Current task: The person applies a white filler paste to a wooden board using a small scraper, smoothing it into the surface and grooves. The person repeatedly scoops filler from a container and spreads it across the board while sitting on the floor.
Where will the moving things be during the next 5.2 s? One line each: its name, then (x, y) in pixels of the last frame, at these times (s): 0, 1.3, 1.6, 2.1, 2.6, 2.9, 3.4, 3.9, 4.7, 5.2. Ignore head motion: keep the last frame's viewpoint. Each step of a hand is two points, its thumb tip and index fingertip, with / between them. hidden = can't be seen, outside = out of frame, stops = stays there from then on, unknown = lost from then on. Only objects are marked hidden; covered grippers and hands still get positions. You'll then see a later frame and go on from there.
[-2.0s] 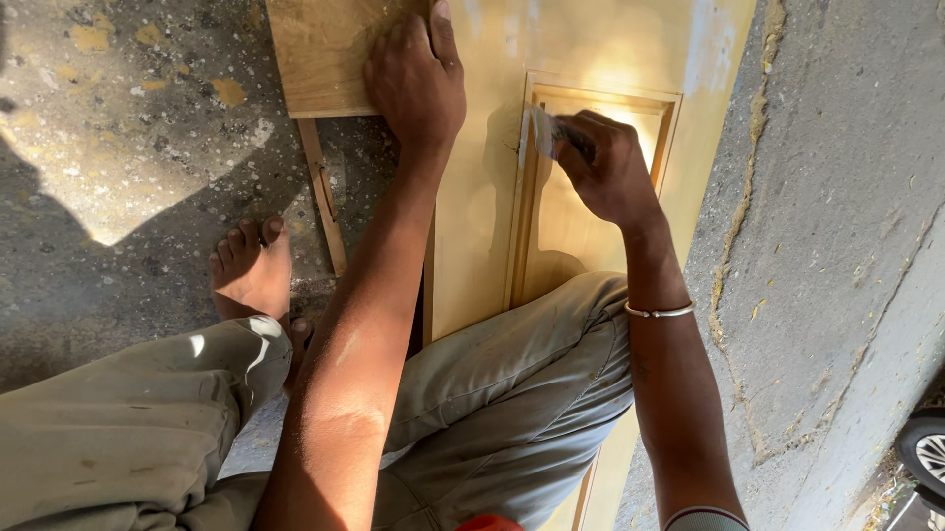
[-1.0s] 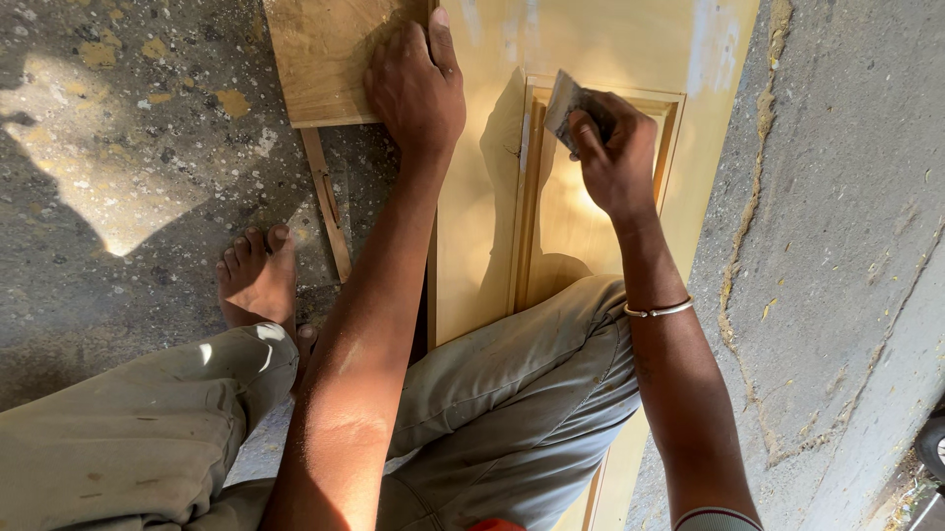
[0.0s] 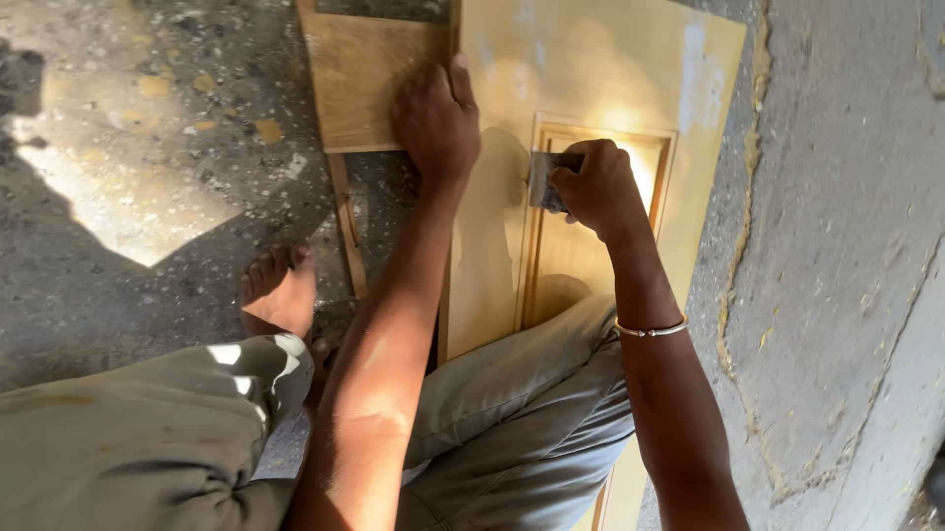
small metal scraper: (554, 180) (612, 152) (651, 132) (614, 126) (521, 120) (512, 174) (573, 156) (591, 153) (530, 153) (505, 146)
right hand: (556, 171)/(558, 171) (620, 145)/(615, 148) (654, 131)/(658, 141) (614, 123)/(609, 110) (535, 127)/(520, 120) (527, 182)/(506, 168) (580, 166)/(573, 150) (585, 158)/(583, 152) (543, 156)/(547, 174) (508, 146)/(512, 147)

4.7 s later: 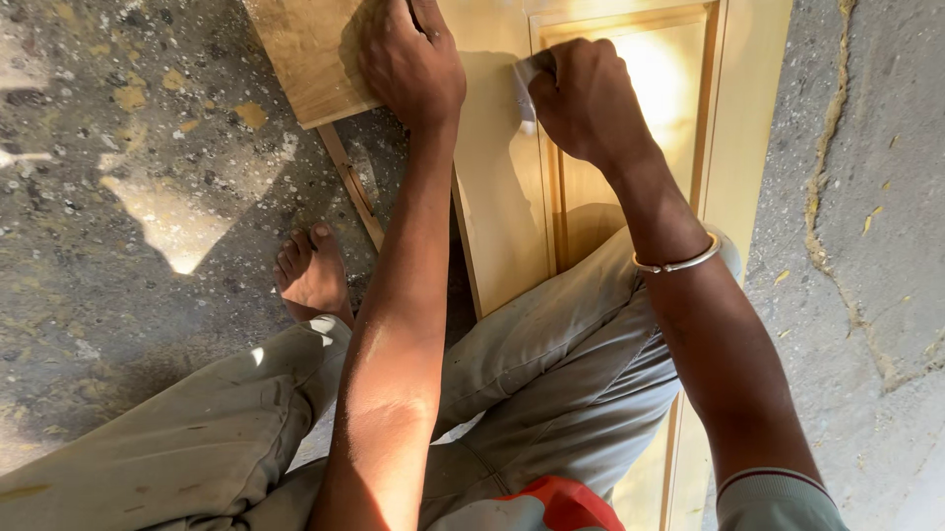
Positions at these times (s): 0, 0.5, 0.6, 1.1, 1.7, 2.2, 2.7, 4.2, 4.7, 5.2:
small metal scraper: (532, 78) (502, 74) (546, 54) (509, 103) (569, 107) (521, 85) (530, 147) (702, 374) (676, 362) (733, 395)
right hand: (548, 78)/(556, 99) (506, 74)/(512, 74) (546, 50)/(551, 50) (545, 108)/(514, 108) (577, 94)/(595, 127) (532, 87)/(528, 85) (540, 145)/(519, 137) (697, 389)/(702, 368) (680, 375)/(678, 350) (731, 400)/(725, 386)

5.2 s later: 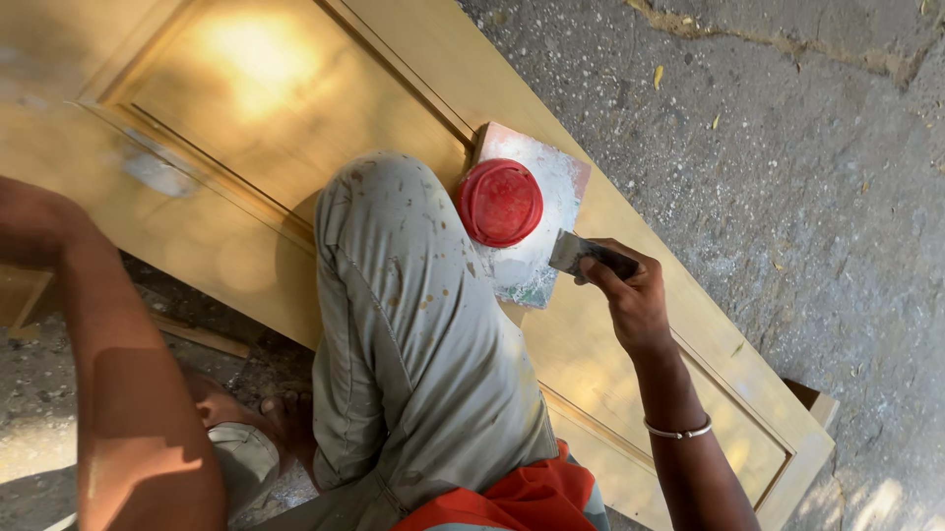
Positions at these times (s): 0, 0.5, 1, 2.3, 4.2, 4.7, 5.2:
small metal scraper: (586, 257) (515, 255) (517, 273) (139, 153) (127, 130) (164, 125) (136, 135)
left hand: outside/(3, 179) outside/(24, 165) outside outside/(37, 171) unknown
right hand: (586, 263)/(575, 254) (533, 276)/(517, 255) (537, 279)/(516, 268) (138, 156)/(151, 157) (130, 117)/(163, 137) (156, 128)/(160, 121) (127, 127)/(138, 127)

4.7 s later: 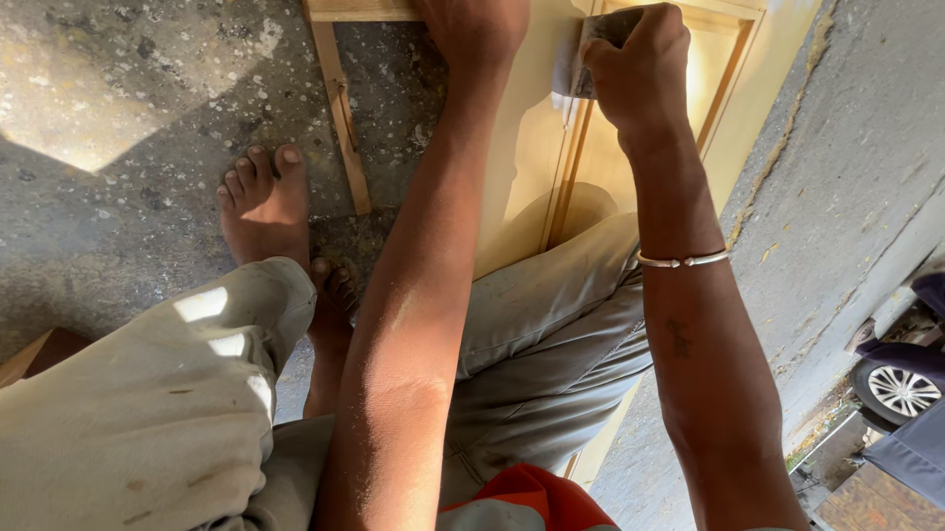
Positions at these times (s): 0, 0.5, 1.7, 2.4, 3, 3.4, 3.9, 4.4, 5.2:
small metal scraper: (600, 52) (614, 55) (558, 69) (660, 54) (645, 56) (596, 176) (578, 179) (582, 156) (597, 98)
right hand: (595, 47)/(600, 46) (622, 46)/(621, 52) (611, 94)/(558, 69) (673, 45)/(656, 46) (657, 63)/(667, 72) (596, 181)/(612, 187) (579, 180)/(591, 192) (586, 149)/(598, 171) (603, 92)/(612, 109)

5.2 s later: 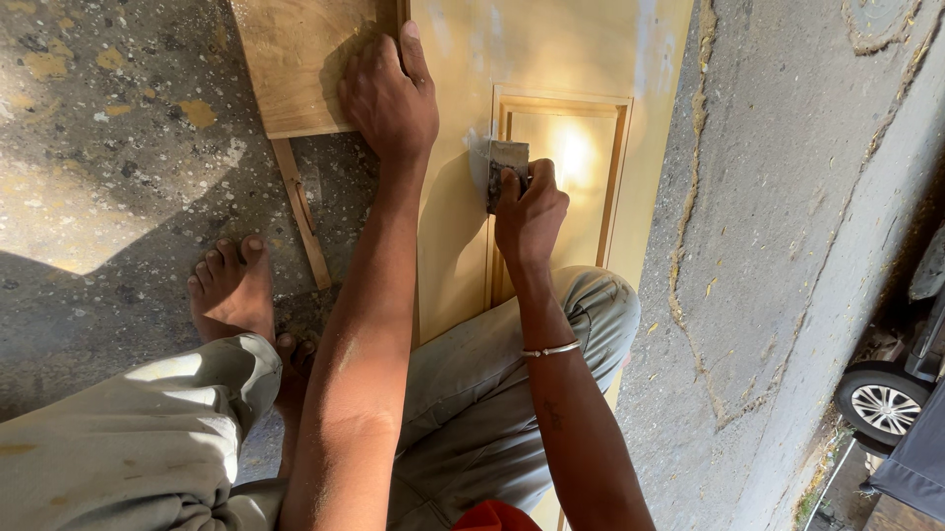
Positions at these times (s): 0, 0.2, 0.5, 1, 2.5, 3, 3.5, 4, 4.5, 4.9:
small metal scraper: (508, 176) (510, 163) (514, 158) (517, 151) (572, 401) (595, 428) (591, 418) (574, 419) (595, 417) (712, 419)
left hand: (409, 28)/(403, 68) (409, 30)/(403, 69) (409, 30)/(403, 66) (407, 39)/(395, 49) unknown
right hand: (512, 171)/(521, 182) (513, 157)/(526, 170) (517, 152)/(532, 167) (515, 143)/(527, 158) (568, 418)/(575, 415) (599, 433)/(600, 430) (594, 426)/(596, 416) (580, 426)/(580, 418) (601, 425)/(601, 419) (704, 413)/(714, 417)

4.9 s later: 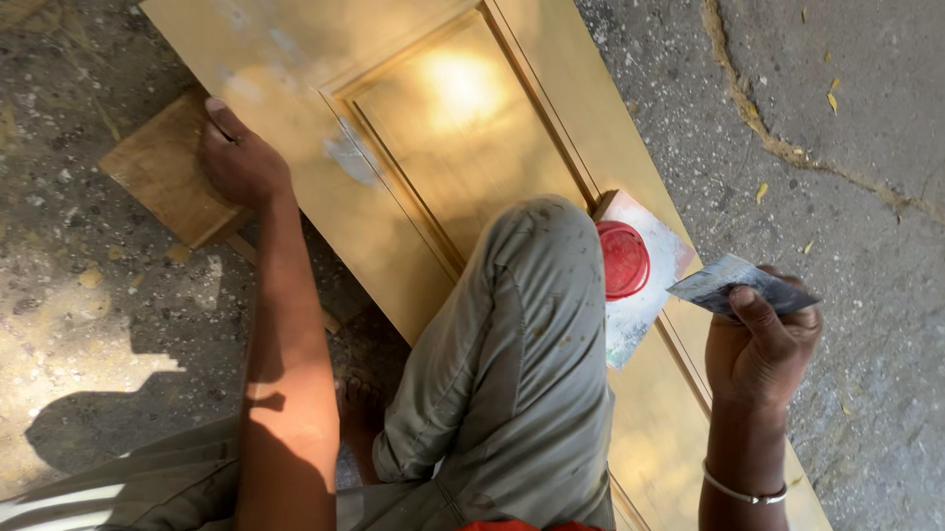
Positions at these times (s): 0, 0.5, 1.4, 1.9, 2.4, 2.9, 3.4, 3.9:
small metal scraper: (738, 291) (324, 106) (398, 156) (400, 196) (400, 198) (376, 171) (354, 130) (354, 101)
left hand: (209, 101)/(230, 114) (214, 104)/(244, 125) (215, 104)/(249, 134) (216, 106)/(257, 135) (215, 105)/(254, 132) (222, 104)/(259, 132) (219, 102)/(255, 133) (226, 103)/(262, 129)
right hand: (724, 288)/(741, 287) (332, 110)/(321, 97) (403, 158)/(403, 145) (396, 191)/(415, 197) (396, 195)/(414, 202) (377, 170)/(390, 181) (361, 126)/(371, 136) (359, 106)/(361, 95)

